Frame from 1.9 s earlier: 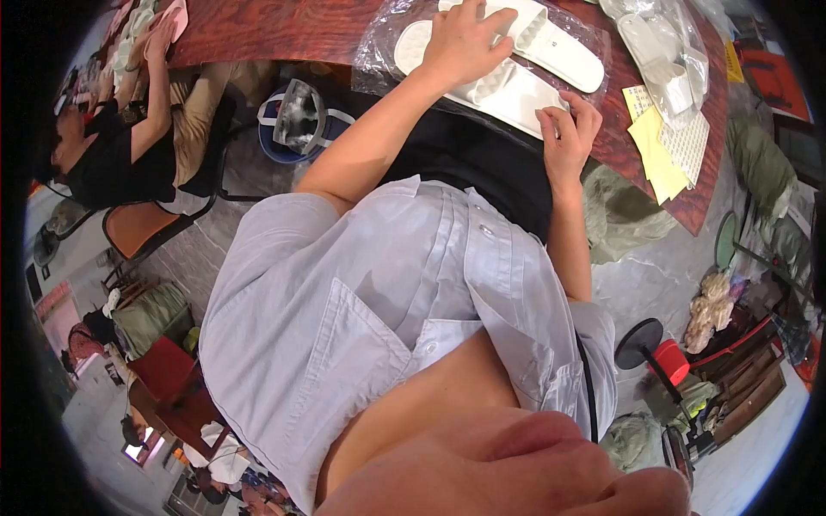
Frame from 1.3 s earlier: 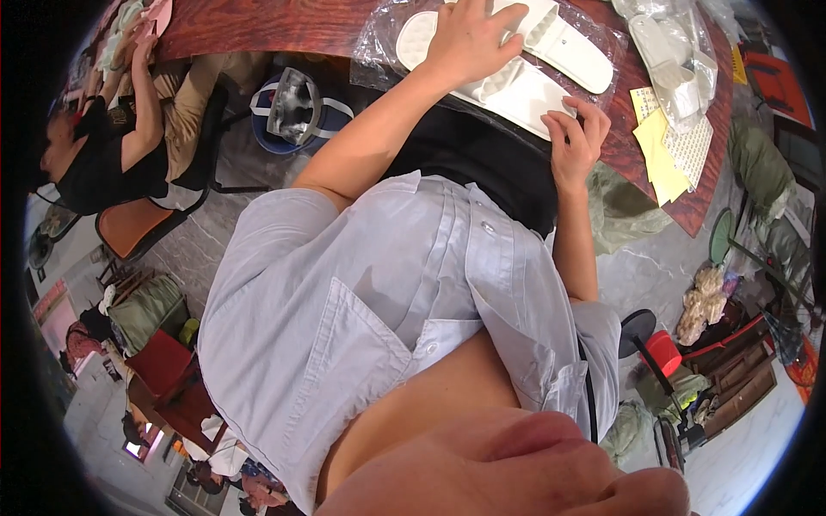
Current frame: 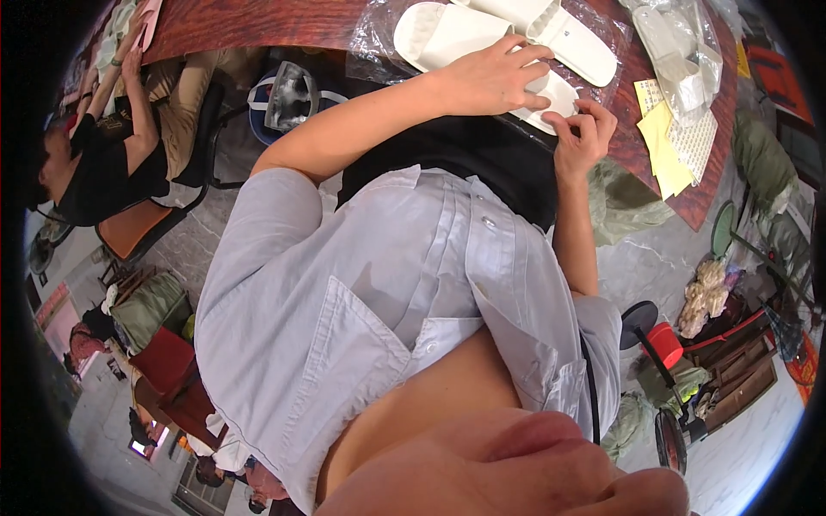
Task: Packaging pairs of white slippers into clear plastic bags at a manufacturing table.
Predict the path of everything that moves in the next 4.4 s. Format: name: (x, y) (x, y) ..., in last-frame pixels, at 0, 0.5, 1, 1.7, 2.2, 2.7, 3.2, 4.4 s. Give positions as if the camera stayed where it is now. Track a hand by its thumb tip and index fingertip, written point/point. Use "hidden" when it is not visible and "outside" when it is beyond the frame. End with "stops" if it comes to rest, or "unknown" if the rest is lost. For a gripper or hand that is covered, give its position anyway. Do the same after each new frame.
left hand: (524, 100)/(541, 100) (562, 102)/(561, 93) (558, 108)/(553, 103) (558, 96)/(554, 93) (562, 95)/(557, 89) (564, 86)/(560, 83) (567, 81)/(562, 78) (555, 33)/(579, 31)
right hand: (545, 112)/(567, 122) (559, 108)/(579, 120) (555, 104)/(579, 116) (566, 104)/(577, 100) (561, 105)/(571, 99) (559, 94)/(571, 92) (567, 94)/(578, 94) (559, 131)/(555, 113)

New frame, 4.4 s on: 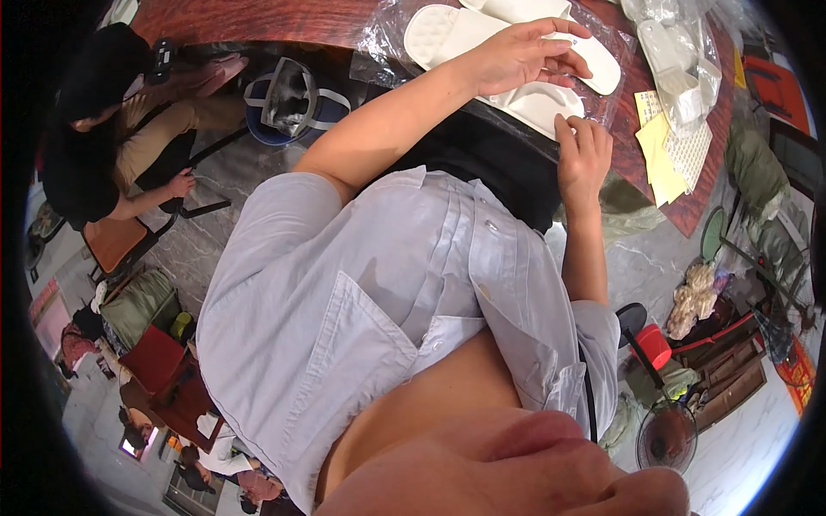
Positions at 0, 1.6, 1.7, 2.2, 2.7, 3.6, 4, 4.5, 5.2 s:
white slipper: (497, 80) (473, 65) (491, 75) (504, 75) (486, 73) outside stops
white slipper: (549, 22) (538, 21) (538, 22) (554, 30) (537, 22) outside stops
white slipper: (671, 71) (671, 71) (671, 71) (671, 71) (671, 71) (671, 71) (671, 71) (671, 71) (664, 7)
white slipper: (705, 71) (705, 71) (705, 71) (705, 71) (705, 71) (705, 71) (705, 71) (705, 71) outside
clear plastic bag: (681, 72) (681, 72) (681, 72) (681, 72) (681, 72) (681, 72) (681, 72) (671, 54) (690, 38)
left hand: (565, 44)/(588, 42) (576, 76)/(590, 43) (535, 55)/(545, 17) (538, 42)/outside (524, 38)/outside unknown
right hand: (561, 138)/(558, 120) (570, 143)/(563, 114) (564, 133)/(558, 114) (601, 97)/(605, 83) (588, 97)/(596, 82) (584, 99)/(597, 86) (595, 100)/(603, 87) (670, 1)/(676, 7) (741, 113)/(757, 118)

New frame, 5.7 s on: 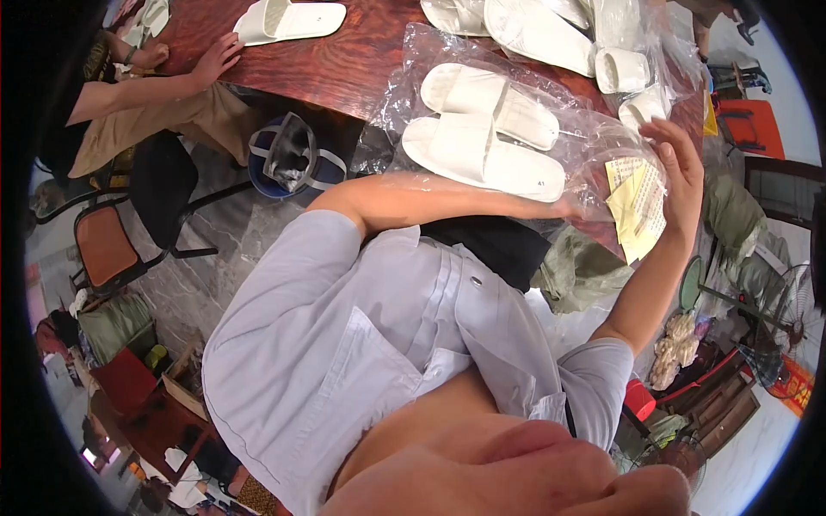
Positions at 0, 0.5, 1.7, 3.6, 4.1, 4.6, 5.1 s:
white slipper: (483, 157) (465, 163) (490, 148) (497, 110) (531, 127) (527, 137) (527, 137)
white slipper: (490, 103) (484, 109) (519, 97) (559, 102) (584, 128) (579, 139) (579, 139)
clear plastic bag: (516, 139) (506, 148) (497, 115) (449, 101) (455, 105) (446, 114) (446, 114)
left hand: (574, 226)/(593, 214) (585, 320)/(604, 322) (399, 34)/(394, 39) (507, 118)/(514, 77) (503, 114)/(507, 79) (489, 92)/(498, 63) (492, 102)/(501, 76)
right hand: (656, 150)/(646, 131) (585, 183)/(580, 145) (509, 143)/(504, 137) (539, 110)/(534, 98) (552, 131)/(551, 122) (598, 189)/(601, 180) (586, 198)/(590, 192)

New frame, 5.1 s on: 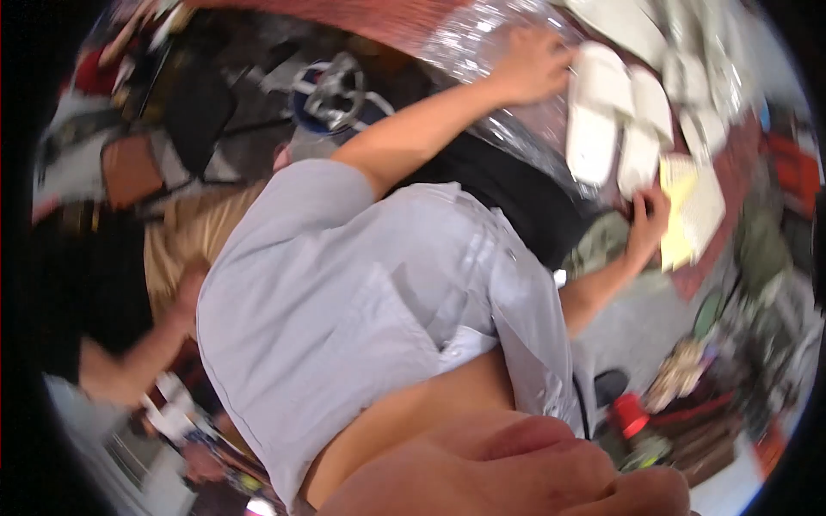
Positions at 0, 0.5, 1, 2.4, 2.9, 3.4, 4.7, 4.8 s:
white slipper: (596, 114) (596, 114) (596, 114) (611, 127) (629, 125) (644, 118) (624, 97) (625, 95)
white slipper: (645, 129) (645, 129) (645, 129) (654, 113) (667, 117) (668, 101) (684, 101) (684, 96)
left hand: (566, 80)/(580, 56) (586, 96)/(598, 70) (595, 96)/(598, 73) (599, 85)/(604, 69) (599, 84)/(603, 67) (613, 85)/(611, 74) (575, 123)/(595, 103) (571, 125)/(589, 103)
right hand: (638, 201)/(643, 196) (647, 207)/(650, 204) (653, 210)/(656, 207) (623, 122)/(630, 113) (632, 114)/(649, 111) (634, 105)/(649, 103) (640, 115)/(652, 113) (639, 120)/(658, 112)

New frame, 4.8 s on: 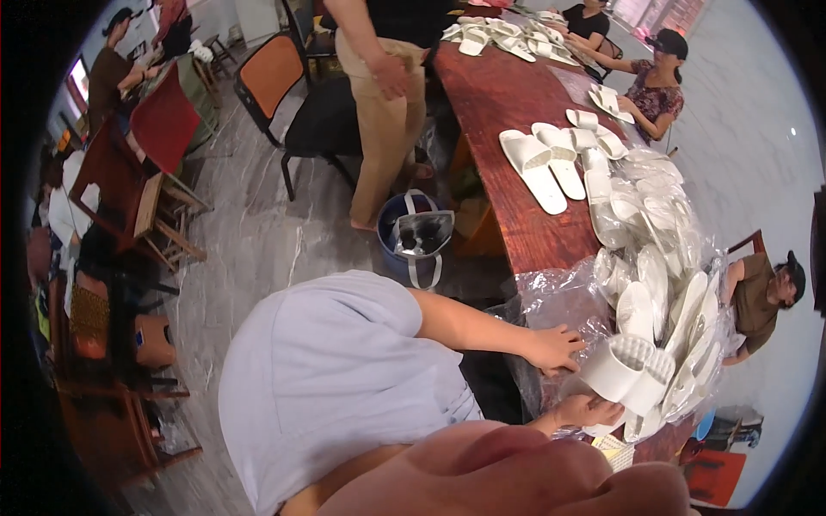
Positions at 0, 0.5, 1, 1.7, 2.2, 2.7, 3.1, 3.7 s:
white slipper: (607, 372) (561, 336) (542, 341) (558, 352) (524, 269) (531, 165) stops
white slipper: (645, 384) (607, 353) (604, 357) (610, 368) (613, 271) (578, 166) stops
left hand: (550, 376)/(572, 368) (563, 316)/(573, 307) (575, 367)/(608, 341) (587, 378)/(623, 351) (575, 264)/(614, 224) (540, 115)/(553, 91) (578, 376)/(606, 371) (547, 388)/(578, 386)
right hand: (603, 393)/(620, 391) (572, 364)/(581, 353) (584, 385)/(595, 377) (584, 386)/(592, 382) (576, 381)/(587, 373) (572, 374)/(589, 364) (575, 371)/(590, 363) (602, 378)/(622, 366)

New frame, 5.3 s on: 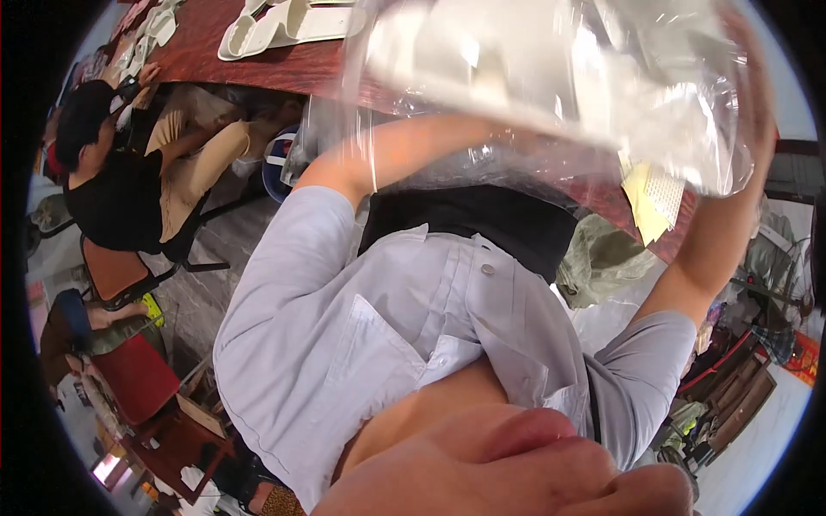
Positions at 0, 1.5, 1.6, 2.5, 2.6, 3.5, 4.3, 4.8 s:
clear plastic bag: (542, 84) (513, 103) (512, 102) (534, 95) (523, 94) (497, 105) (507, 117) (506, 116)
white slipper: (516, 71) (524, 125) (524, 125) (564, 104) (548, 110) (517, 129) (547, 139) (560, 127)
white slipper: (632, 71) (564, 84) (564, 84) (591, 77) (583, 84) (574, 90) (596, 119) (617, 113)
left hand: (543, 157)/(576, 142) (421, 80)/(419, 51) (423, 73)/(425, 45) (449, 23)/(453, 5) (433, 24)/(437, 5) (456, 129)/(461, 93) (449, 126)/(451, 81) (482, 56)/(467, 44)

